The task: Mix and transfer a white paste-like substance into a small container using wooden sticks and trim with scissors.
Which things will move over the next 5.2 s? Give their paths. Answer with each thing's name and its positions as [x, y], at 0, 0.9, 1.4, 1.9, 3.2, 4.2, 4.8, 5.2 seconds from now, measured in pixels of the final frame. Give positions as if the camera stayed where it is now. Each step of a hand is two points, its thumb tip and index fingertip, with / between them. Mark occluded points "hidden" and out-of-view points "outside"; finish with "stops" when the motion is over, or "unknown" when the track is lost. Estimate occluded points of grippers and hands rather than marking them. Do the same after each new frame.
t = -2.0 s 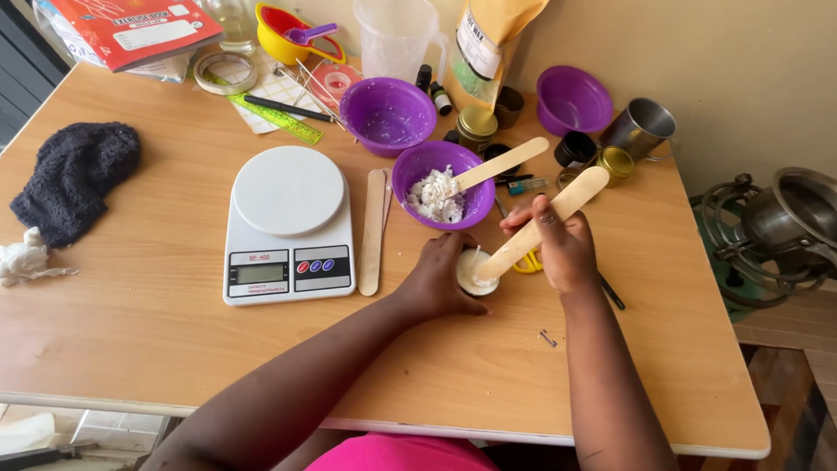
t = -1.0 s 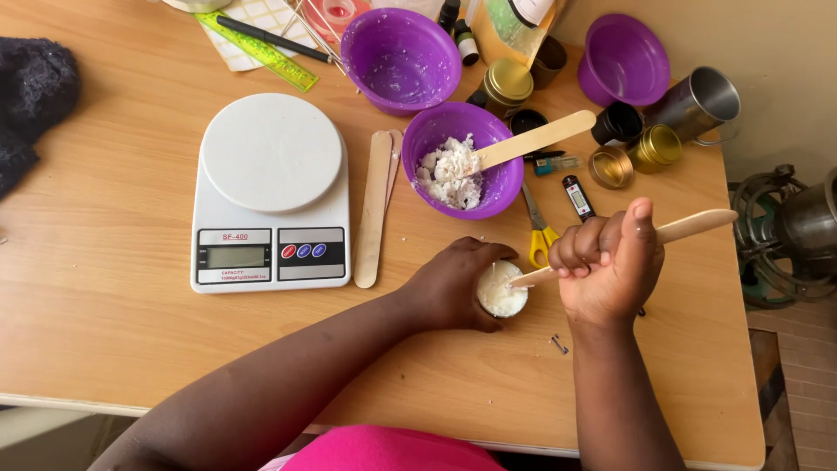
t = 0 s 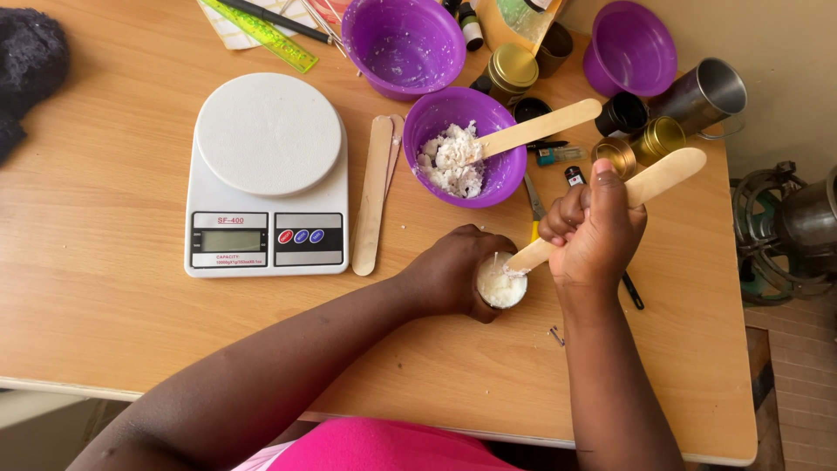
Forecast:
wide wooden craft stick: [605, 209] [622, 243] [605, 234] [597, 223] [600, 233] [592, 278] [589, 244] [606, 220]
right hand: [601, 162]/[598, 222] [606, 203]/[592, 258] [597, 192]/[588, 250] [589, 178]/[586, 235] [585, 194]/[576, 246] [552, 243]/[547, 293] [562, 208]/[547, 260] [590, 179]/[587, 237]

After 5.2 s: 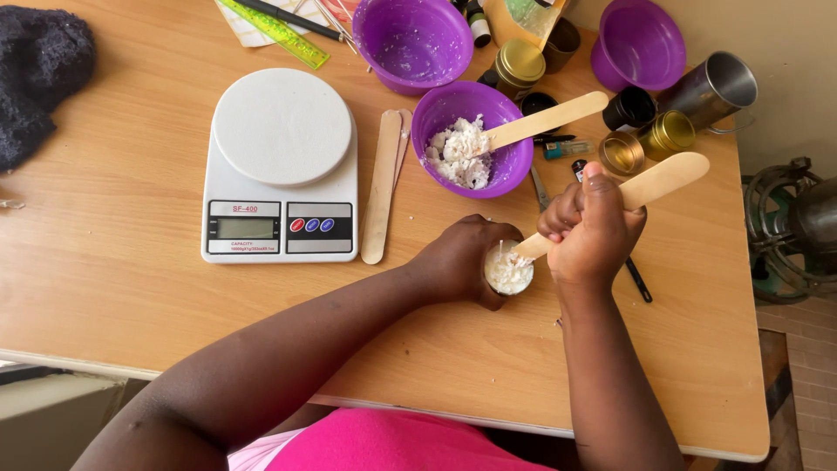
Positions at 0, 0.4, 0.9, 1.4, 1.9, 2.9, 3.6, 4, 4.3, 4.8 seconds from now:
small gold candle tin with white wax: [507, 268] [508, 267] [507, 268] [511, 273] [514, 268] [490, 133] [486, 121] [483, 126] [490, 128] [509, 145]
wide wooden craft stick: [609, 207] [616, 217] [628, 245] [649, 248] [672, 261] [631, 168] [581, 175] [587, 178] [597, 151] [597, 150]
left hand: [500, 302]/[521, 245] [500, 303]/[521, 248] [493, 318]/[521, 241] [500, 332]/[530, 230] [506, 304]/[522, 246] [476, 136]/[521, 121] [451, 142]/[503, 116] [473, 151]/[507, 100] [469, 152]/[501, 103] [499, 164]/[510, 120]
right hand: [593, 167]/[591, 224] [611, 173]/[603, 227] [617, 210]/[611, 264] [657, 205]/[630, 260] [696, 219]/[644, 270] [636, 133]/[603, 181] [562, 146]/[550, 186] [576, 149]/[557, 190] [633, 104]/[581, 142] [624, 101]/[570, 144]

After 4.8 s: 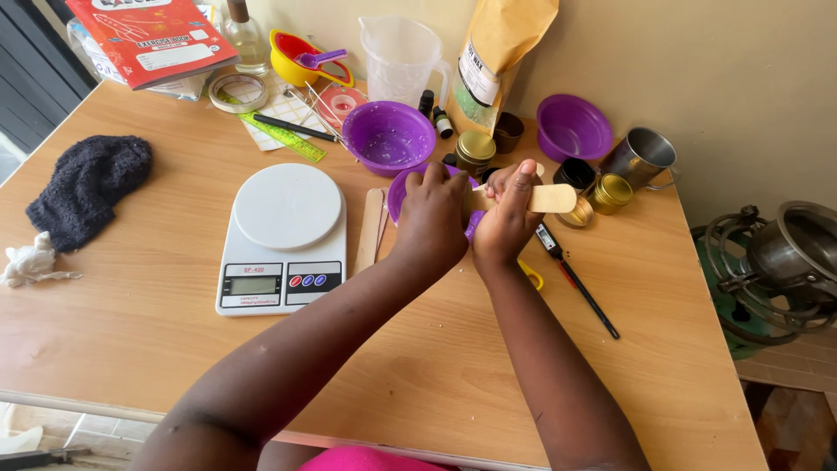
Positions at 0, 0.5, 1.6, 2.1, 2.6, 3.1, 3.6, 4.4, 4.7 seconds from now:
small gold candle tin with white wax: [463, 204] [443, 198] [442, 202] [440, 187] [420, 198] [463, 306] [463, 298] [469, 295] [450, 200]
wide wooden craft stick: [521, 199] [540, 192] [534, 197] [519, 196] [526, 195] [559, 209] [529, 251] [560, 233] [608, 186]
left hand: [458, 219]/[461, 185] [434, 213]/[447, 178] [442, 219]/[444, 181] [430, 201]/[449, 166] [436, 234]/[425, 177] [442, 333]/[471, 288] [463, 340]/[472, 272] [464, 331]/[479, 270] [447, 239]/[453, 176]
right hand: [531, 162]/[501, 197] [575, 155]/[540, 188] [561, 166]/[524, 195] [545, 163]/[514, 194] [545, 158]/[513, 195] [585, 174]/[553, 200] [571, 240]/[521, 239] [564, 226]/[566, 217] [602, 182]/[591, 177]

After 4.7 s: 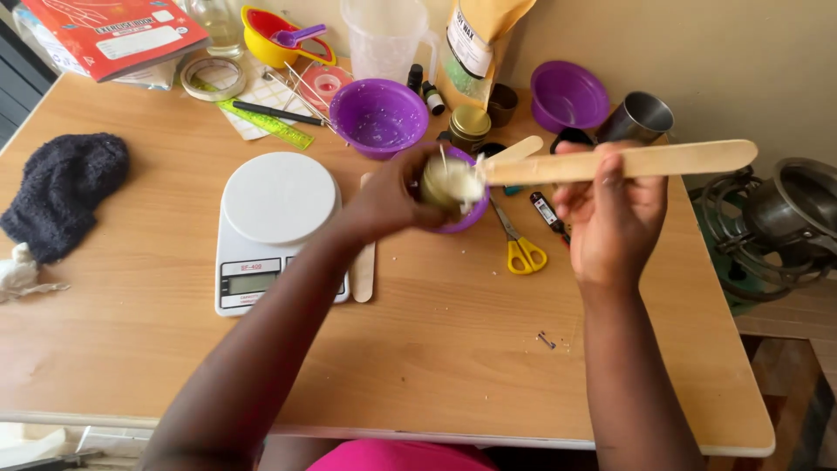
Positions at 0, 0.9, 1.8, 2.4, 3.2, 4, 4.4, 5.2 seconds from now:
small gold candle tin with white wax: [450, 184] [431, 152] [430, 143] [425, 152] [440, 164] [435, 154] [439, 208] [474, 296]
wide wooden craft stick: [617, 162] [530, 136] [529, 142] [564, 128] [530, 129] [504, 131] [601, 141] [540, 235]
left hand: [449, 226]/[452, 159] [442, 187]/[433, 132] [439, 164]/[442, 132] [438, 170]/[428, 143] [447, 192]/[455, 145] [439, 193]/[438, 132] [443, 248]/[436, 176] [472, 335]/[483, 271]
right hand: [611, 159]/[599, 154] [533, 125]/[522, 128] [522, 140]/[522, 121] [563, 122]/[570, 107] [522, 127]/[516, 119] [496, 135]/[491, 126] [620, 128]/[591, 129] [555, 207]/[532, 223]

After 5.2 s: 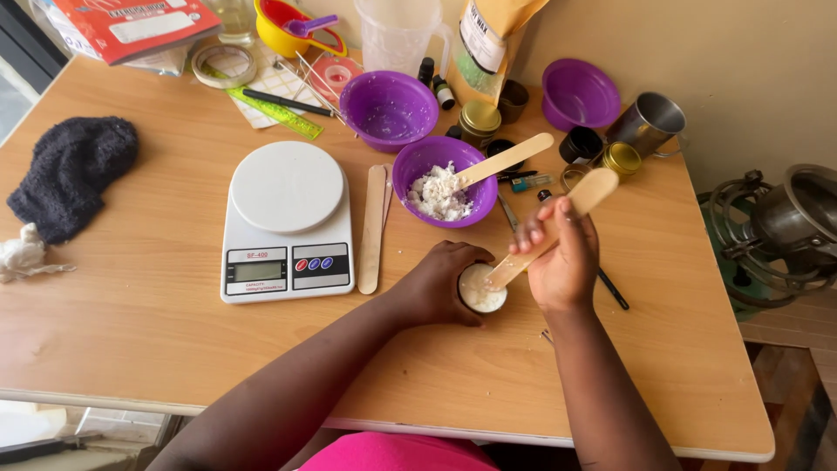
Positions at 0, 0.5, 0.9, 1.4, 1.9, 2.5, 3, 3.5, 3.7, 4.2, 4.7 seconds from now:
wide wooden craft stick: [552, 229] [569, 247] [553, 249] [558, 224] [542, 214] [536, 207] [529, 203] [565, 237] [575, 233] [571, 239] [562, 229]
left hand: [478, 328]/[491, 263] [485, 319]/[490, 265] [479, 313]/[491, 264] [477, 310]/[491, 264] [479, 310]/[489, 266] [478, 310]/[490, 265] [478, 314]/[491, 267] [471, 317]/[492, 262] [478, 333]/[489, 258] [477, 315]/[494, 268] [478, 316]/[493, 269]
right hand: [568, 201]/[544, 216] [575, 217]/[556, 258] [542, 222]/[530, 259] [551, 193]/[539, 230] [529, 182]/[518, 219] [529, 171]/[521, 213] [514, 170]/[517, 213] [556, 212]/[560, 256] [571, 206]/[572, 250] [566, 211]/[567, 256] [551, 200]/[555, 245]

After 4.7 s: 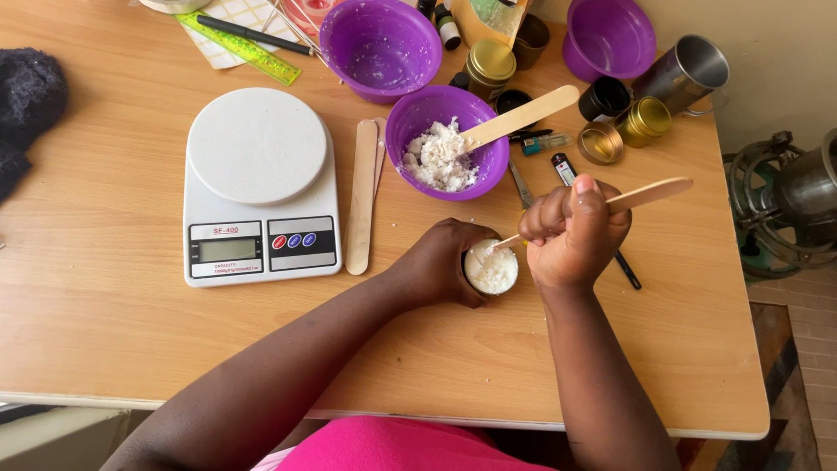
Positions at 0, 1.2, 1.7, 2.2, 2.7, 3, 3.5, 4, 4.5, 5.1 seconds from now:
wide wooden craft stick: [591, 215] [552, 211] [577, 248] [623, 235] [607, 227] [617, 225] [607, 219] [595, 226] [617, 230] [611, 219]
left hand: [482, 301]/[501, 249] [484, 304]/[490, 260] [483, 322]/[502, 238] [474, 313]/[498, 229] [479, 300]/[500, 247] [485, 310]/[498, 242] [487, 306]/[496, 248] stops
right hand: [581, 179]/[579, 232] [513, 207]/[532, 246] [550, 236]/[557, 268] [625, 204]/[613, 253] [612, 192]/[598, 244] [627, 190]/[609, 240] [615, 178]/[592, 225] [587, 198]/[578, 245] [617, 192]/[599, 244] [612, 179]/[597, 230]

